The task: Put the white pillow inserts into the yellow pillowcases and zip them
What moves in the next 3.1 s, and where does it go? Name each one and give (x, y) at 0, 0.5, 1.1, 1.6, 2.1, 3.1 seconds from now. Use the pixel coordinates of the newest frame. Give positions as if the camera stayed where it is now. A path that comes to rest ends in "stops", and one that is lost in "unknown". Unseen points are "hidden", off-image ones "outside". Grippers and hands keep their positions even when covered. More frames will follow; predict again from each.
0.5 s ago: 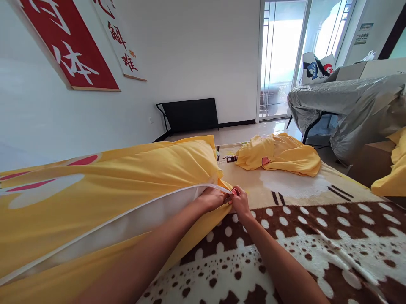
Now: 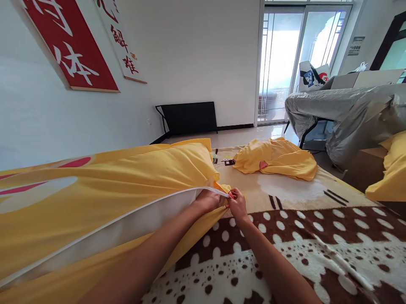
long yellow pillowcase: (113, 190) (115, 191) (121, 191) stops

